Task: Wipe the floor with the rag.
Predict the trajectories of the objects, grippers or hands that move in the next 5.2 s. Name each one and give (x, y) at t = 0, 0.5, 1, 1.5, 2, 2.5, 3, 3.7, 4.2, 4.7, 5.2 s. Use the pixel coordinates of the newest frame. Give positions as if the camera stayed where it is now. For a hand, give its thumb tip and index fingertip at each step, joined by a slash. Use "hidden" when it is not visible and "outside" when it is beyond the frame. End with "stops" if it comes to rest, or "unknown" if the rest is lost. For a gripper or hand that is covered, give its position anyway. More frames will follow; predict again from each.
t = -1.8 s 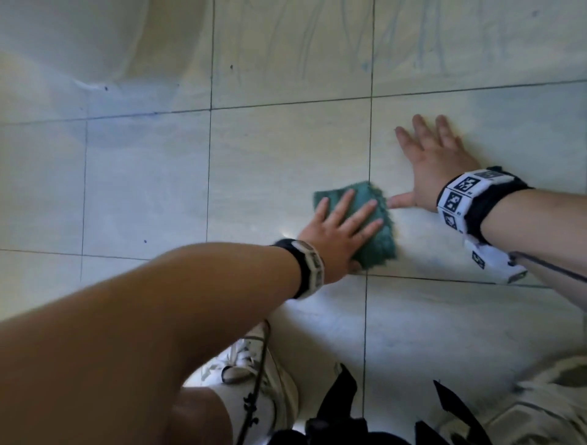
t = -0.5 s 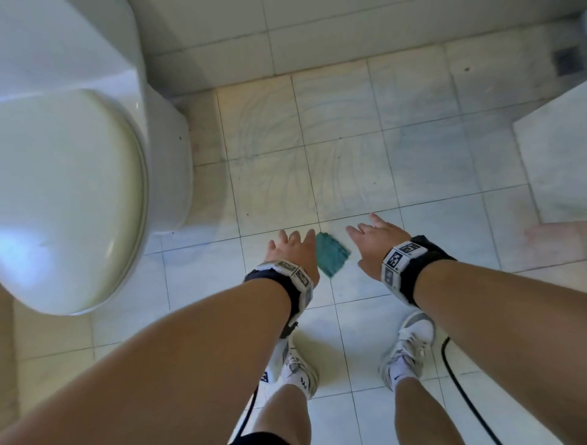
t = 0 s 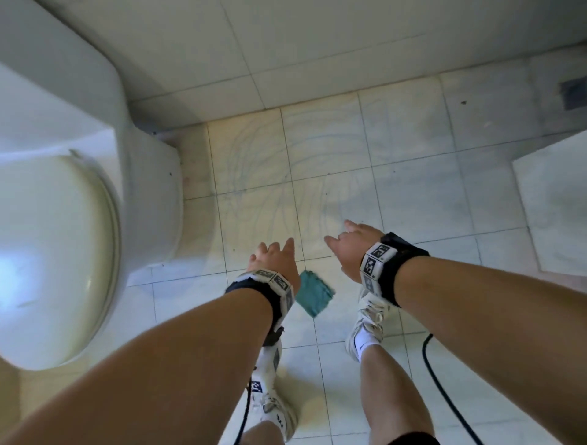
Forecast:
green rag: (314, 294) (314, 294) (314, 294) (314, 294) (314, 294) (314, 294) (314, 296) (314, 215) (313, 211) (326, 221) (338, 224)
left hand: (288, 270)/(287, 235) (296, 240)/(299, 216) (265, 244)/(272, 230) (280, 242)/(283, 231) (301, 280)/(298, 271) (302, 274)/(301, 272) (309, 274)/(306, 271) (303, 203)/(301, 192) (298, 228)/(295, 200) (301, 230)/(296, 198) (310, 226)/(307, 194)
right hand: (350, 264)/(336, 241) (361, 240)/(349, 225) (335, 249)/(325, 230) (344, 248)/(330, 231) (339, 255)/(328, 244) (318, 226)/(312, 219) (309, 196)/(305, 184) (322, 207)/(315, 197) (318, 221)/(302, 207) (331, 236)/(317, 218) (331, 242)/(331, 217)

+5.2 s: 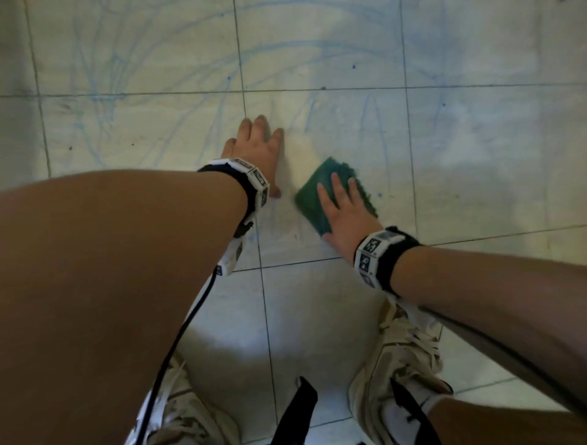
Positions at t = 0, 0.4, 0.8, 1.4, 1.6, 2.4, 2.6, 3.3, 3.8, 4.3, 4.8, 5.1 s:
green rag: (335, 196) (366, 164) (332, 201) (332, 178) (366, 162) (327, 107) (314, 113) (405, 139) (325, 130) (396, 43) (358, 26) outside
left hand: (278, 196)/(275, 127) (277, 194)/(274, 127) (264, 188)/(274, 128) (265, 188)/(274, 130) (268, 189)/(274, 128) (279, 169)/(266, 97) (278, 171)/(264, 98) (278, 172)/(265, 97) (281, 161)/(264, 92) (283, 116)/(242, 40) stops
right hand: (318, 232)/(321, 181) (334, 181)/(365, 139) (311, 231)/(326, 179) (309, 212)/(324, 161) (331, 179)/(360, 138) (289, 140)/(307, 95) (295, 156)/(298, 105) (362, 161)/(390, 125) (292, 170)/(299, 121) (349, 64)/(383, 34) (319, 74)/(334, 24) (266, 40)/outside

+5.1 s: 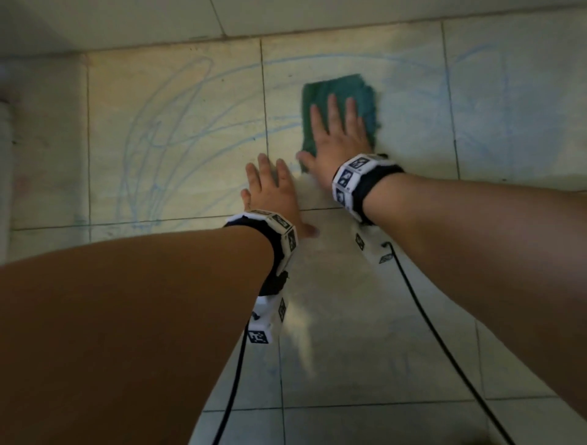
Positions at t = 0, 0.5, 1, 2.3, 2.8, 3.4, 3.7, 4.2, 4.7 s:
green rag: (338, 117) (373, 100) (405, 164) (294, 99) (277, 74) (300, 88) (391, 69) (365, 138) (425, 158)
left hand: (315, 230)/(275, 157) (315, 230)/(275, 158) (316, 230)/(275, 157) (302, 205)/(252, 135) (301, 206)/(251, 134) (302, 203)/(252, 135) (303, 204)/(252, 135) (301, 204)/(251, 135) (385, 215)/(358, 133)
right hand: (299, 154)/(315, 106) (332, 136)/(347, 89) (365, 197)/(380, 146) (273, 146)/(264, 97) (250, 106)/(251, 64) (271, 121)/(275, 77) (349, 93)/(369, 54) (333, 172)/(345, 120) (379, 183)/(401, 136)

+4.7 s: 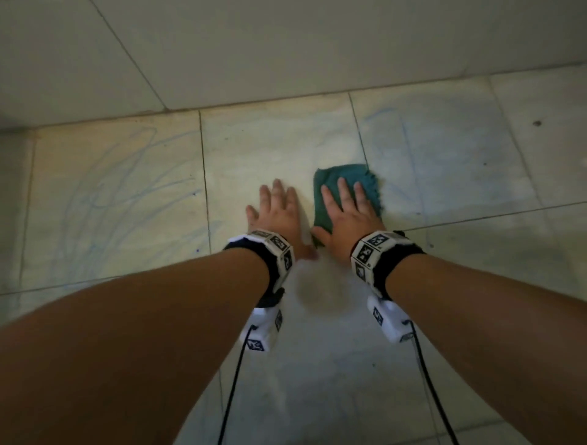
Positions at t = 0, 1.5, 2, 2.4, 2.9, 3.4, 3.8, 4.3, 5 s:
green rag: (347, 201) (396, 130) (413, 263) (422, 143) (421, 148) (394, 183) (379, 212) (396, 317) (435, 203)
left hand: (319, 255)/(287, 184) (317, 254)/(288, 185) (317, 253)/(290, 184) (316, 252)/(289, 184) (317, 253)/(290, 185) (316, 252)/(290, 184) (316, 252)/(288, 184) (342, 328)/(327, 249) (343, 335)/(331, 254)
right hand: (310, 226)/(325, 184) (368, 153)/(379, 122) (386, 297)/(394, 247) (389, 163)/(405, 133) (391, 169)/(407, 138) (367, 211)/(375, 168) (351, 247)/(357, 198) (381, 364)/(368, 302) (402, 234)/(417, 188)

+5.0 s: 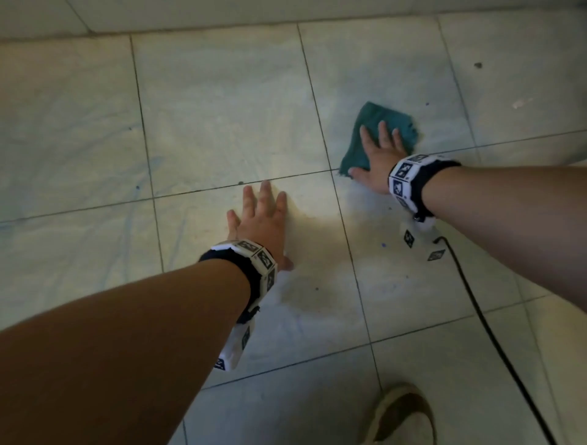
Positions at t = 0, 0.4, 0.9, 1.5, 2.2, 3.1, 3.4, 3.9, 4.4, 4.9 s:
green rag: (380, 139) (367, 247) (416, 153) (409, 205) (426, 157) (321, 295) (399, 275) (338, 293) (318, 256) (274, 164)
left hand: (290, 265)/(279, 190) (292, 264)/(281, 190) (292, 265)/(280, 190) (291, 265)/(281, 191) (291, 265)/(281, 190) (288, 263)/(282, 191) (288, 266)/(282, 192) (288, 265)/(281, 191) (268, 263)/(251, 188) (229, 266)/(204, 190)
right hand: (349, 171)/(364, 126) (348, 288)/(350, 231) (374, 174)/(403, 139) (371, 235)/(393, 190) (387, 185)/(411, 145) (305, 334)/(299, 281) (371, 298)/(387, 252) (311, 329)/(318, 275) (294, 291)/(297, 239) (245, 194)/(252, 147)

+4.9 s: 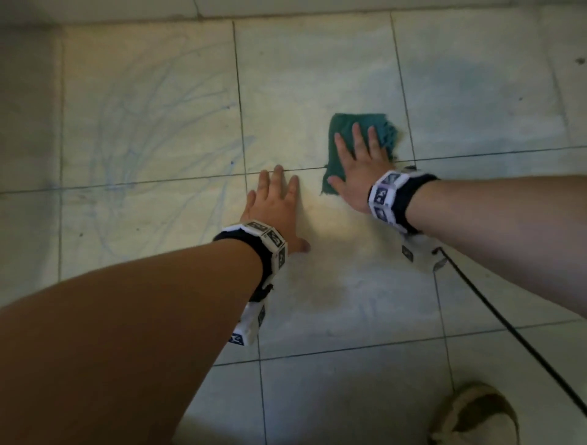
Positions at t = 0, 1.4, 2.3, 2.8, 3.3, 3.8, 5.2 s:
green rag: (360, 151) (207, 229) (203, 298) (167, 305) (67, 336) (191, 257) (77, 281)
left hand: (309, 246)/(292, 172) (251, 252)/(233, 209) (226, 325)/(216, 275) (203, 324)/(181, 277) (112, 325)/(56, 306) (224, 277)/(200, 231) (125, 273)/(66, 254)
right hand: (327, 179)/(338, 134) (271, 261)/(266, 204) (248, 292)/(225, 225) (232, 308)/(204, 235) (222, 317)/(190, 244) (235, 290)/(222, 207) (239, 285)/(221, 208)

